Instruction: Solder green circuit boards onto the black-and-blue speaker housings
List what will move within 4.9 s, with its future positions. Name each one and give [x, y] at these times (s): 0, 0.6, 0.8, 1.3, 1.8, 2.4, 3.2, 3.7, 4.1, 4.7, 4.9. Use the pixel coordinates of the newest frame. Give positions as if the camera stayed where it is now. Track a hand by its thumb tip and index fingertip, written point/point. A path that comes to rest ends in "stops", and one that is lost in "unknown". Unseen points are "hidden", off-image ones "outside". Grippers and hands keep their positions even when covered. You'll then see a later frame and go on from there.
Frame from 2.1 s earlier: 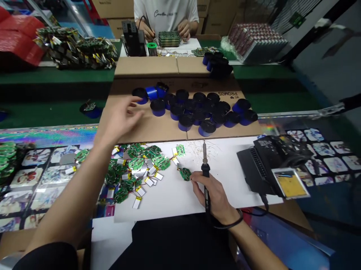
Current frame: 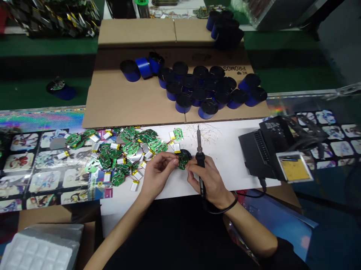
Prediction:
black soldering iron: [201, 163] [202, 163] [205, 158] [204, 155] [204, 156] [204, 158] [229, 170] [218, 181] stops
left hand: [180, 159]/[177, 160] [181, 162]/[180, 164] [181, 164]/[180, 165] [182, 165]/[181, 166] [182, 165]/[182, 166] [179, 165]/[179, 166] [176, 168]/[179, 171] stops
right hand: [191, 171]/[183, 168] [188, 173]/[185, 166] [188, 167]/[191, 160] [185, 165]/[191, 157] [187, 167]/[190, 160] [187, 167]/[190, 162] [222, 169]/[224, 161] [208, 178]/[209, 175] [206, 178]/[207, 176] [204, 179]/[205, 176] [208, 180]/[208, 176]

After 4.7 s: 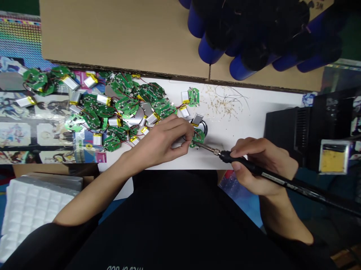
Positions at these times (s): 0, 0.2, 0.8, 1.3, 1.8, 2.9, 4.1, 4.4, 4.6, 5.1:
black soldering iron: [248, 165] [251, 167] [259, 162] [265, 152] [230, 144] [264, 156] [244, 181] stops
black-and-blue speaker housing: [199, 130] [199, 130] [200, 130] [207, 127] [208, 128] [210, 129] stops
green circuit board with battery: [197, 139] [198, 139] [198, 138] [204, 136] [208, 135] [213, 133] [215, 133] stops
left hand: [188, 139]/[190, 144] [188, 139]/[190, 145] [189, 139]/[191, 144] [190, 140]/[191, 143] [194, 142]/[197, 141] [200, 141]/[201, 141] [202, 138]/[198, 140] [202, 137]/[198, 140] [202, 136]/[198, 140] [205, 138]/[198, 140]
right hand: [228, 160]/[232, 157] [236, 162]/[240, 157] [257, 161]/[260, 151] [263, 145]/[266, 143] [199, 151]/[215, 138] [254, 162]/[259, 141] [229, 176]/[236, 170] [227, 176]/[233, 172] [228, 177]/[233, 174] [232, 177]/[236, 173]

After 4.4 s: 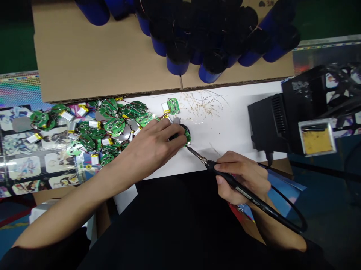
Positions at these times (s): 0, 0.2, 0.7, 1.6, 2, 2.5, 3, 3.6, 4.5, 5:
black soldering iron: [227, 178] [228, 178] [227, 177] [232, 139] [226, 132] [228, 133] [188, 123] [176, 119] [275, 131] [229, 123]
black-and-blue speaker housing: [182, 134] [182, 134] [182, 134] [183, 134] [168, 131] outside hidden hidden hidden hidden
green circuit board with battery: [187, 137] [187, 137] [187, 137] [187, 137] [171, 139] outside hidden hidden hidden hidden
black-and-blue speaker housing: [178, 59] [178, 59] [178, 59] [178, 59] [178, 59] [178, 59] [178, 59] [130, 64] [172, 125] [165, 129]
green circuit board with battery: hidden hidden hidden hidden hidden [150, 123] [150, 123] [150, 123] [187, 125] [189, 128]
left hand: [181, 141]/[181, 145] [181, 141]/[181, 144] [184, 142]/[181, 145] [182, 148]/[182, 140] [162, 143]/[162, 139] [20, 13]/outside [79, 20]/[80, 16] [132, 79]/[113, 72] [187, 126]/[191, 113] [166, 121]/[157, 103]
right hand: [213, 174]/[213, 170] [214, 175]/[213, 171] [216, 174]/[215, 170] [225, 136]/[229, 131] [218, 131]/[220, 124] [221, 132]/[223, 125] [175, 135]/[174, 131] [170, 129]/[160, 123] [216, 125]/[251, 121] [188, 144]/[205, 135]

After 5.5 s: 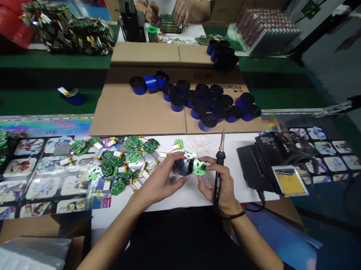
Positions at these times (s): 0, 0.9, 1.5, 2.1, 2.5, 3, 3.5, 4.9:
black soldering iron: [219, 165] [206, 165] [205, 162] [203, 161] [198, 164] [231, 171] [222, 184] [204, 173]
green circuit board with battery: [199, 167] [186, 168] [184, 169] [184, 168] [183, 166] [187, 167] stops
left hand: [184, 175]/[186, 158] [182, 168]/[180, 170] [181, 171]/[182, 173] [183, 172]/[181, 170] [179, 170]/[179, 173] stops
right hand: [199, 177]/[206, 168] [189, 173]/[192, 167] [187, 172]/[192, 166] [186, 170]/[192, 166] [186, 174]/[186, 170] [229, 170]/[228, 165] [211, 181]/[211, 179] [191, 182]/[191, 171]

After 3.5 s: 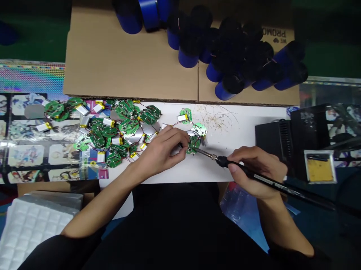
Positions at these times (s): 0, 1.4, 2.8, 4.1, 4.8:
black soldering iron: [241, 168] [219, 152] hidden [243, 190] [219, 134]
black-and-blue speaker housing: [192, 140] [192, 140] [195, 140] [196, 138] [149, 103]
green circuit board with battery: [193, 144] [194, 144] [194, 146] [194, 144] [153, 98]
left hand: [185, 146]/[187, 149] [186, 147]/[188, 150] [191, 147]/[185, 154] [186, 143]/[186, 148] [154, 117]/[137, 106]
right hand: [226, 162]/[228, 160] [200, 162]/[203, 150] unknown

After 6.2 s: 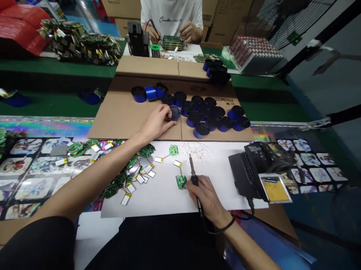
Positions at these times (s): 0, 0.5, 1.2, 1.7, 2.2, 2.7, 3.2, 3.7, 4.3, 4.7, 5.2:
black soldering iron: [196, 184] [205, 182] [206, 179] [212, 178] [195, 181] [204, 171] [203, 168] [202, 169] [199, 170] [227, 180] [218, 178]
black-and-blue speaker housing: [174, 113] [176, 134] [179, 171] stops
green circuit board with battery: [182, 181] [186, 175] [189, 171] [195, 167] [181, 173] [182, 173] [180, 174] [180, 174] [180, 174] [182, 171] [183, 170]
right hand: [192, 189]/[184, 185] [193, 185]/[192, 181] [194, 182]/[192, 178] [199, 179]/[198, 175] [187, 183]/[181, 181] [186, 177]/[191, 171] [181, 174]/[192, 168] [185, 175]/[188, 171] [184, 176]/[186, 173] [225, 179]/[226, 170] [210, 175]/[214, 168]

